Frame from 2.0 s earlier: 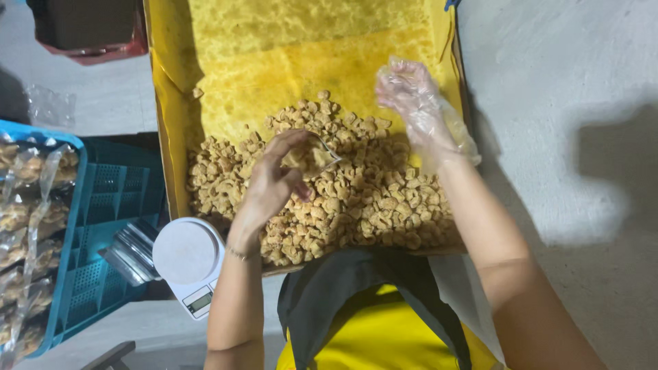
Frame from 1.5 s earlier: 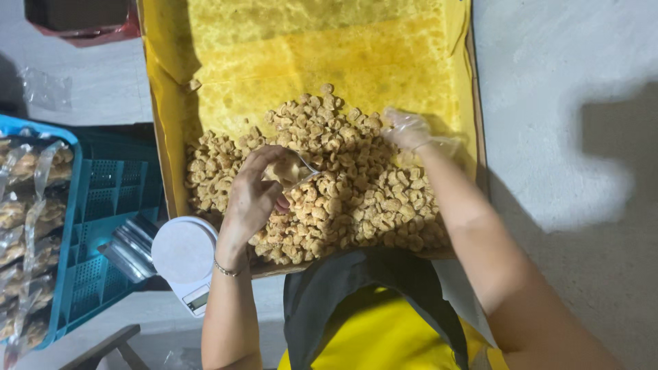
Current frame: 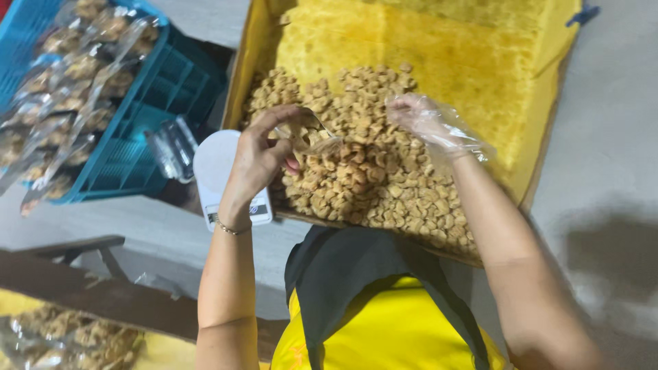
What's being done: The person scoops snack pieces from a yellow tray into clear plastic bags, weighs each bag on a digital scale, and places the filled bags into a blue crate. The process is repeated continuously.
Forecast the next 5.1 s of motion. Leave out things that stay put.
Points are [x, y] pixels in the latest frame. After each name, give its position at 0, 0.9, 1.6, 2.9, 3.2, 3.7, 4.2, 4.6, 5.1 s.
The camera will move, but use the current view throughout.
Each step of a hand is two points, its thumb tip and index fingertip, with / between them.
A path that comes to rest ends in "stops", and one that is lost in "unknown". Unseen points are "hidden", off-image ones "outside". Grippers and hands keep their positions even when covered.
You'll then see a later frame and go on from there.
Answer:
clear plastic snack pouch: [311, 137] [177, 170] [198, 163] [339, 195] [339, 202] [329, 201] [340, 200] stops
left hand: [286, 143]/[296, 111] [133, 163]/[120, 151] [174, 160]/[154, 159] [330, 144]/[320, 139] [309, 145]/[317, 145] [305, 161]/[306, 157] [322, 160]/[311, 156] [326, 151]/[319, 159] [337, 146]/[337, 133]
right hand: [386, 114]/[384, 105] [329, 120]/[326, 112] [316, 108]/[313, 100] [390, 131]/[353, 127] [380, 135]/[342, 125] [362, 158]/[335, 124] [350, 155]/[334, 133] [347, 158]/[346, 132] [363, 144]/[358, 129]

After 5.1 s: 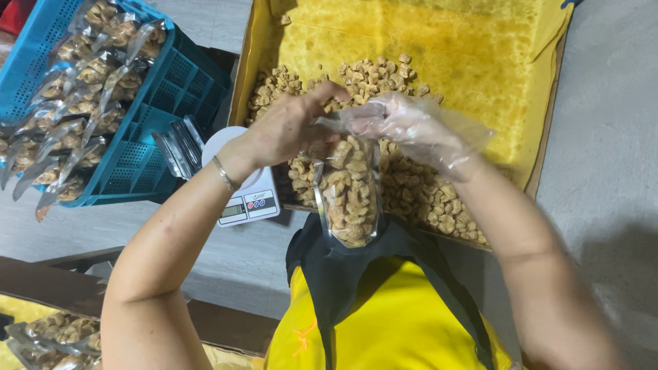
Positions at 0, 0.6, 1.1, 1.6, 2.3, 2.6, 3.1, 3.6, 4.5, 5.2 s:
clear plastic snack pouch: [347, 182] [343, 185] [332, 184] [327, 183] [139, 120] outside outside [16, 136] hidden hidden
clear plastic snack pouch: hidden hidden hidden hidden hidden hidden hidden hidden [171, 176] [318, 92]
left hand: [338, 128]/[338, 116] [349, 134]/[347, 130] [299, 155]/[281, 148] [282, 153]/[266, 153] [65, 118]/[58, 90] outside outside [47, 148]/[23, 133] [153, 161]/[150, 157] [341, 118]/[337, 119]
right hand: [363, 128]/[357, 116] [407, 107]/[380, 109] [366, 139]/[369, 108] [333, 129]/[325, 126] [127, 66]/[127, 59] outside outside [59, 128]/[17, 124] [189, 126]/[169, 120] [345, 106]/[340, 110]

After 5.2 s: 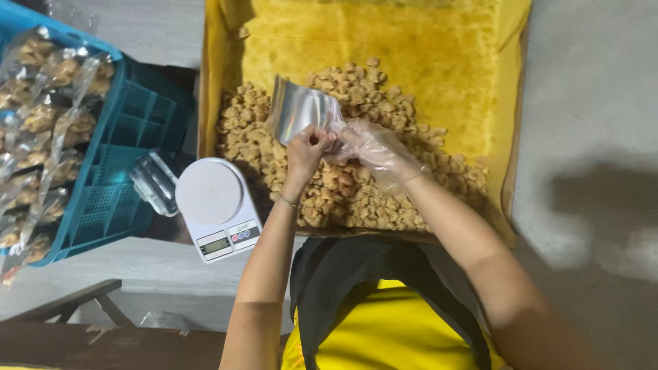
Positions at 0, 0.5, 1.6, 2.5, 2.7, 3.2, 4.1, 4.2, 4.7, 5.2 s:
clear plastic snack pouch: [305, 115] [356, 114] [355, 98] [351, 104] [353, 104] [374, 104] [309, 102] [311, 105] [331, 106] [351, 105]
left hand: [331, 136]/[327, 138] [356, 131]/[364, 120] [287, 102]/[285, 96] [307, 100]/[301, 98] [302, 98]/[297, 107] [306, 98]/[308, 108] [284, 117]/[301, 77] [286, 117]/[303, 78] [305, 118]/[326, 82] [326, 115]/[350, 78]
right hand: [335, 130]/[331, 132] [371, 128]/[372, 126] [421, 89]/[408, 86] [390, 112]/[399, 107] [390, 113]/[396, 108] [427, 104]/[415, 101] [358, 187]/[335, 170] [369, 176]/[343, 159] [422, 200]/[425, 161] [478, 114]/[478, 107]

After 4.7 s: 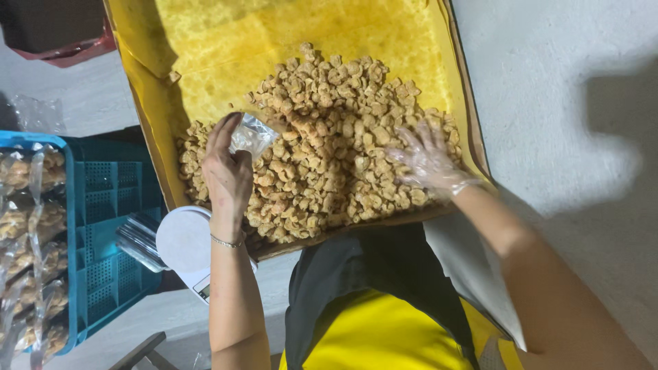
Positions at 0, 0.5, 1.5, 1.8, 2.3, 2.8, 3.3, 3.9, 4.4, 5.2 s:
clear plastic snack pouch: [252, 137] [271, 128] [336, 111] [327, 96] [325, 96] [329, 120] [327, 128] [299, 133] [327, 106] [291, 109]
handful of snack pieces: hidden hidden [363, 64] [346, 67] [333, 85] hidden hidden hidden hidden hidden
handful of snack pieces: hidden hidden hidden hidden hidden hidden hidden [377, 115] [337, 52] hidden
left hand: [231, 158]/[236, 117] [250, 147]/[257, 103] [333, 136]/[320, 93] [338, 121]/[317, 76] [330, 115]/[312, 75] [311, 131]/[324, 99] [299, 139]/[307, 104] [285, 154]/[280, 107] [332, 110]/[307, 66] [272, 117]/[281, 82]
right hand: [392, 183]/[381, 143] [415, 79]/[414, 70] [391, 13]/[348, 29] [363, 7]/[342, 22] outside [403, 50]/[412, 30] [456, 159]/[458, 160] [400, 81]/[371, 91] outside/[325, 4] [374, 21]/[373, 11]

